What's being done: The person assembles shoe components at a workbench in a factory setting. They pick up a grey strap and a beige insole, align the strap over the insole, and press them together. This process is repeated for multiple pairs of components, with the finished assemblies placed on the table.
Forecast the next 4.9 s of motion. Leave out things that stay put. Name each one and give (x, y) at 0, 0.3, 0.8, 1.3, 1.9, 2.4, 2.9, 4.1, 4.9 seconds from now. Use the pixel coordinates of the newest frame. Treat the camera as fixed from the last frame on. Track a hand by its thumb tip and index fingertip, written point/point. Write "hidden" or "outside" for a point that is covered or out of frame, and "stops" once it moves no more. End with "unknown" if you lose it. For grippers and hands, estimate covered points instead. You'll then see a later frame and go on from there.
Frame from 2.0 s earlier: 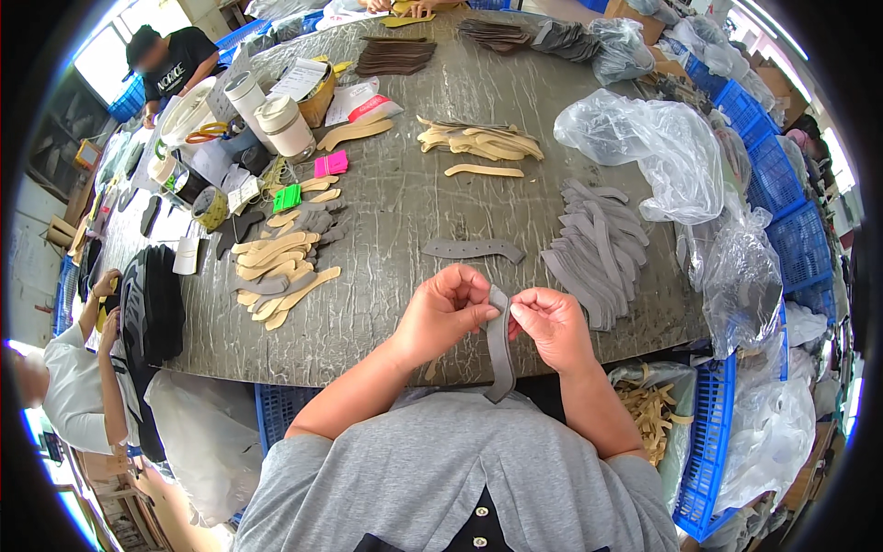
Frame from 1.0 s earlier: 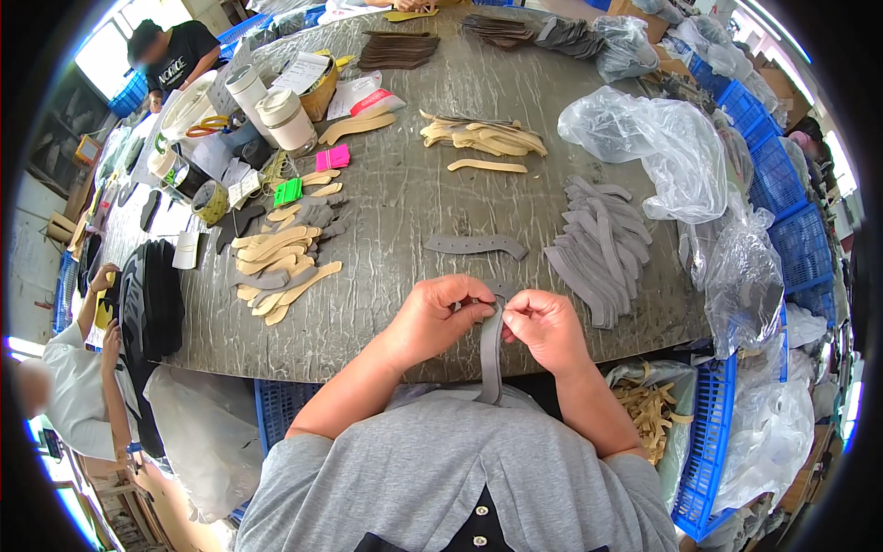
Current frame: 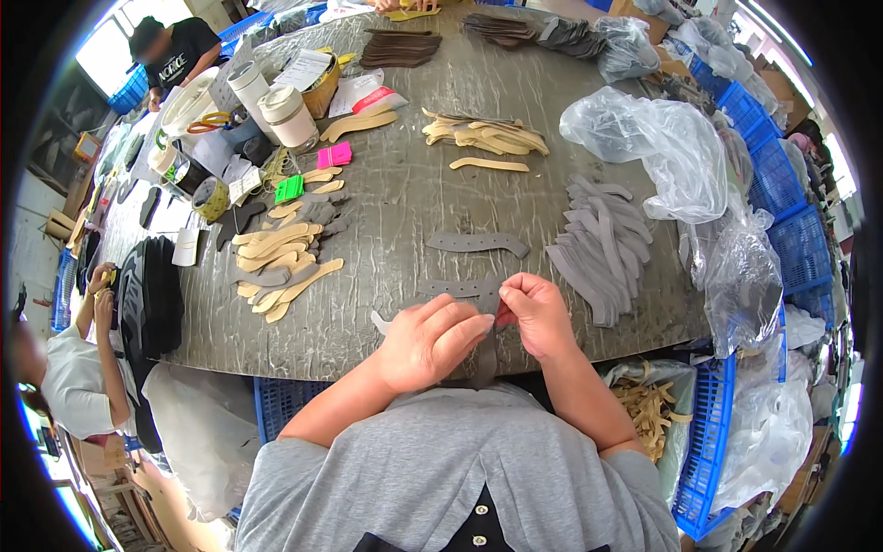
grey curved strap: (486, 359) (521, 340) (436, 322) (465, 322) (465, 322) (464, 322) (461, 323) (483, 309) (475, 332)
left hand: (471, 338)/(476, 329) (468, 386)/(480, 384) (369, 313)/(364, 302) (413, 314)/(412, 313) (418, 323)/(413, 323) (419, 323)/(413, 325) (418, 324)/(413, 324) (433, 314)/(428, 300) (489, 359)/(482, 275)
right hand: (502, 288)/(498, 294) (601, 225)/(595, 227) (445, 315)/(432, 303) (512, 320)/(513, 316) (509, 313)/(517, 294) (508, 313)/(516, 297) (507, 320)/(503, 310) (532, 313)/(532, 305) (446, 347)/(455, 340)

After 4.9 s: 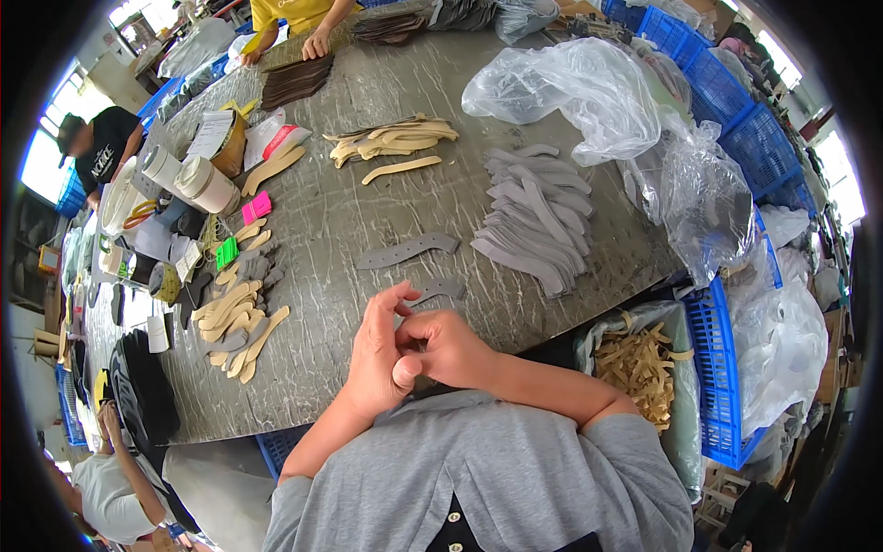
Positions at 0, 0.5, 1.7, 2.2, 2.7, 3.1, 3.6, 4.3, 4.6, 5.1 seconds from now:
grey curved strap: (420, 343) (415, 364) (406, 323) (406, 324) (403, 324) (412, 322) (505, 260) hidden hidden hidden
grey perforated shoe piece: (390, 322) (390, 322) (390, 322) (390, 322) (390, 322) (395, 324) (496, 262) hidden hidden hidden
grey perforated shoe piece: (430, 290) (430, 290) (430, 290) (430, 290) (430, 290) (430, 290) (423, 306) (398, 314) stops
left hand: (421, 373)/(406, 287) (395, 314)/(393, 293) (359, 329)/(355, 328) (362, 328)/(356, 328) (364, 327)/(358, 327) (371, 325)/(364, 324) (406, 323)/(403, 301) (436, 388)/(422, 276) (431, 385)/(422, 273) (427, 330)/(428, 312)
right hand: (392, 367)/(401, 356) (422, 310)/(416, 317) (448, 316)/(455, 311) (449, 316)/(456, 313) (451, 327)/(439, 320) (444, 322)/(439, 307) (515, 285)/(516, 269) (408, 359)/(409, 354) (409, 354)/(413, 354) (432, 315)/(424, 318)

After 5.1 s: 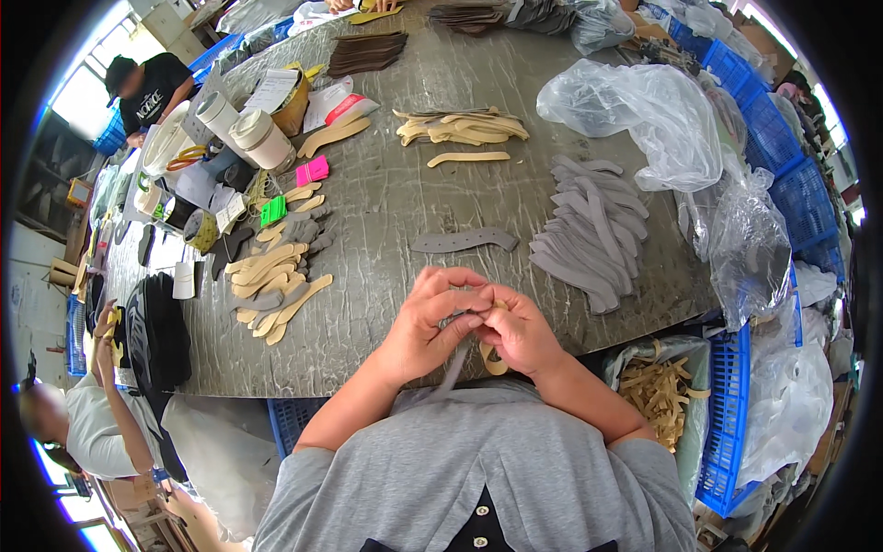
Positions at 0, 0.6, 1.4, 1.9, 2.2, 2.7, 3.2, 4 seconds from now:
grey curved strap: (457, 362) (459, 299) (461, 304) (461, 305) (452, 308) (451, 309) (543, 281) hidden
grey perforated shoe piece: (453, 302) (453, 302) (453, 302) (453, 302) (453, 302) (453, 302) (541, 281) hidden
grey perforated shoe piece: (464, 239) (464, 239) (464, 239) (464, 239) (464, 239) (464, 239) (467, 241) (470, 304)
beige backing paper strip: (490, 359) (569, 330) (529, 332) (518, 293) hidden hidden hidden hidden
left hand: (478, 323)/(483, 306) (405, 314)/(401, 306) (415, 313)/(407, 313) (414, 312)/(406, 313) (416, 312)/(409, 313) (415, 311)/(408, 309) (456, 268)/(459, 243) (447, 205)/(443, 201)
right hand: (484, 309)/(477, 311) (545, 278)/(543, 280) (505, 296)/(511, 286) (506, 296)/(511, 287) (494, 313)/(468, 299) (468, 327)/(435, 315) (563, 287)/(559, 279) (680, 360)/(692, 353)

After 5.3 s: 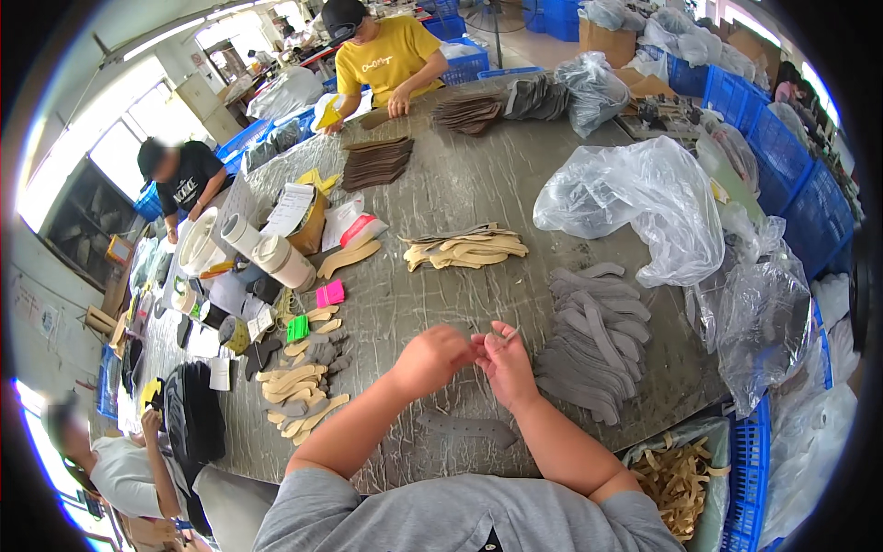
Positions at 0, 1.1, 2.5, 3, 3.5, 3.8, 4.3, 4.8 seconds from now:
beige-backed curved strip: (494, 339) (471, 353) (377, 390) (408, 328) (434, 277) (421, 304) (383, 384) (431, 476)
pile of beige-backed strips: (465, 248) (465, 248) (464, 256) (447, 317) (465, 306) (452, 309) (438, 315) (438, 315)
grey curved strap: hidden hidden hidden hidden hidden (411, 283) (453, 425) (443, 432)
left hand: (468, 354)/(464, 346) (455, 355)/(461, 347) (392, 381)/(400, 394) (414, 321)/(414, 313) (423, 307)/(416, 299) (415, 295)/(407, 296) (423, 399)/(425, 386) (446, 449)/(433, 435)
right hand: (492, 333)/(486, 330) (466, 357)/(463, 350) (464, 259)/(467, 229) (448, 331)/(439, 294) (446, 346)/(442, 317) (444, 356)/(442, 335) (432, 387)/(434, 378) (488, 404)/(490, 399)

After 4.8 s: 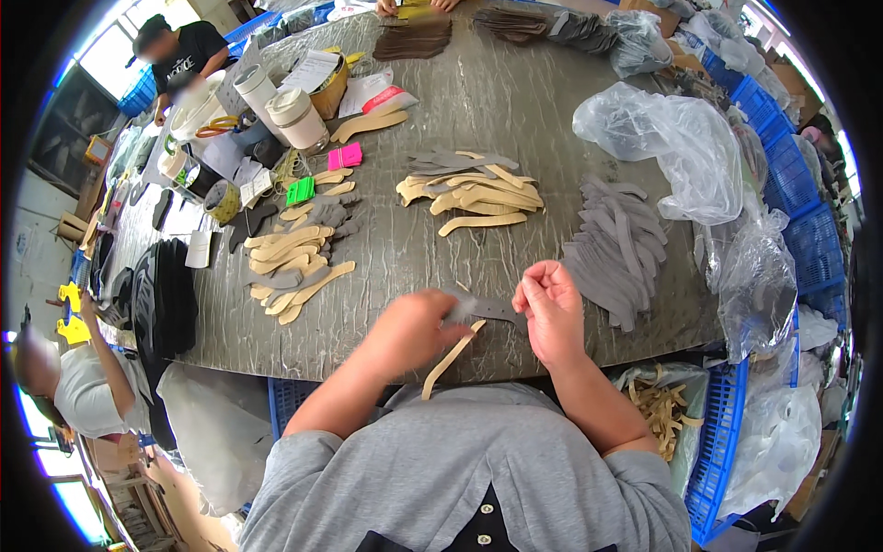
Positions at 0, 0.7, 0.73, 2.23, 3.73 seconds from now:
grey curved strap: (462, 312) (483, 327) (483, 326) (461, 371) (488, 304)
left hand: (464, 330)/(450, 314) (475, 326)/(488, 314) (476, 326)/(488, 314) (485, 331)/(500, 319) (443, 288)/(441, 285)
right hand: (523, 280)/(525, 275) (490, 330)/(487, 338) (490, 331)/(487, 338) (499, 329)/(494, 329) (528, 315)/(537, 312)

